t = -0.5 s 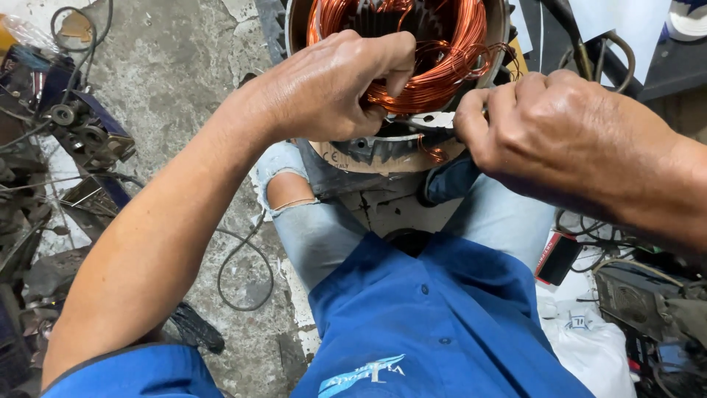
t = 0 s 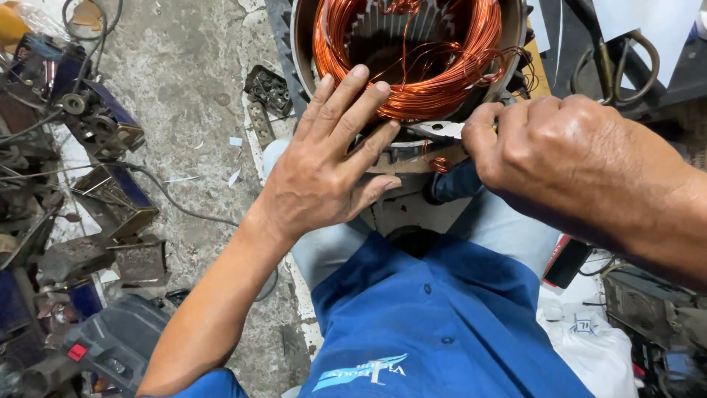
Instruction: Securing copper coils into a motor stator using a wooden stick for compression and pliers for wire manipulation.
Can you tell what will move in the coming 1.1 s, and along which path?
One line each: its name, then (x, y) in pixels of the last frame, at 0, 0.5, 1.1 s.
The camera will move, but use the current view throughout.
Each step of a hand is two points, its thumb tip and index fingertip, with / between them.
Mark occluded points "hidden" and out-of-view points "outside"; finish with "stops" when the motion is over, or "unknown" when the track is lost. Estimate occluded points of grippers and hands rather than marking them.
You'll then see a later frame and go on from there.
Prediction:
metal long-nose pliers: (453, 130) (456, 128) (470, 132)
left hand: (405, 185)/(398, 125) (407, 180)/(394, 124) (410, 159)/(397, 121)
right hand: (520, 112)/(520, 121) (528, 118)/(522, 133) (532, 161)/(545, 168)

